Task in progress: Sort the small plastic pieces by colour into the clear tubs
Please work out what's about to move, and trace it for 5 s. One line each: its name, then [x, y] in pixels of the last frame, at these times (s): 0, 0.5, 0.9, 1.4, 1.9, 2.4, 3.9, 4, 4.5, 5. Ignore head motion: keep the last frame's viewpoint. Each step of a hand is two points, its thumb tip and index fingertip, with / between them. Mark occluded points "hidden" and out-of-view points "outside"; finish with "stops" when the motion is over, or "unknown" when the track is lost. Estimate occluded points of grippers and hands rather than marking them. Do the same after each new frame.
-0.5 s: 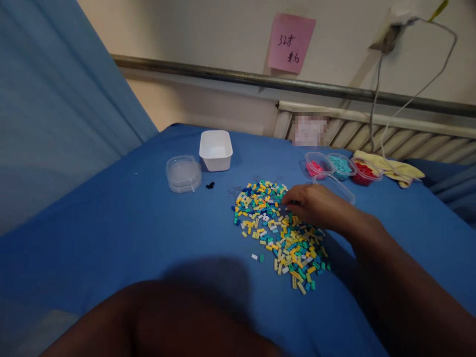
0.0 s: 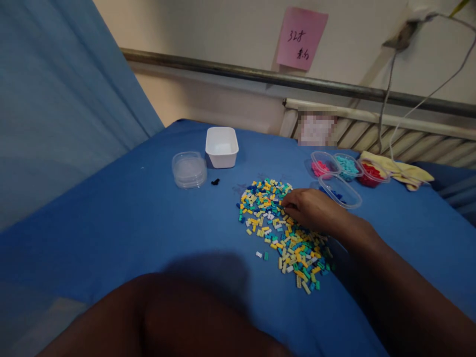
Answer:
right hand: [289, 208]/[288, 215] [307, 219]/[307, 219] [310, 220]/[307, 221] [311, 210]/[311, 208] [310, 212]/[308, 210] [307, 215]/[309, 212] [311, 223]/[312, 210] [310, 223]/[310, 213] [310, 228]/[306, 222] [312, 227]/[308, 220]

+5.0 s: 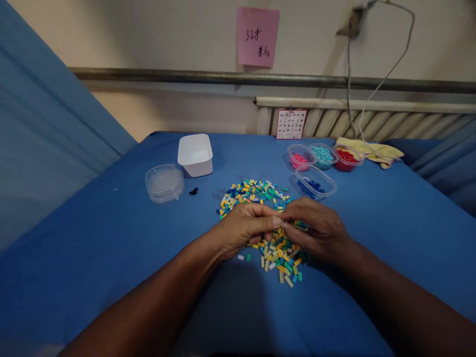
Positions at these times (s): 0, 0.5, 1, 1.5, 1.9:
left hand: [285, 221]/[281, 227] [245, 192]/[242, 196] [235, 216]/[241, 220] [235, 222]/[236, 224] [247, 215]/[251, 214]
right hand: [283, 226]/[278, 220] [278, 237]/[275, 238] [264, 277]/[271, 276] [260, 288]/[272, 283] [257, 288]/[272, 281]

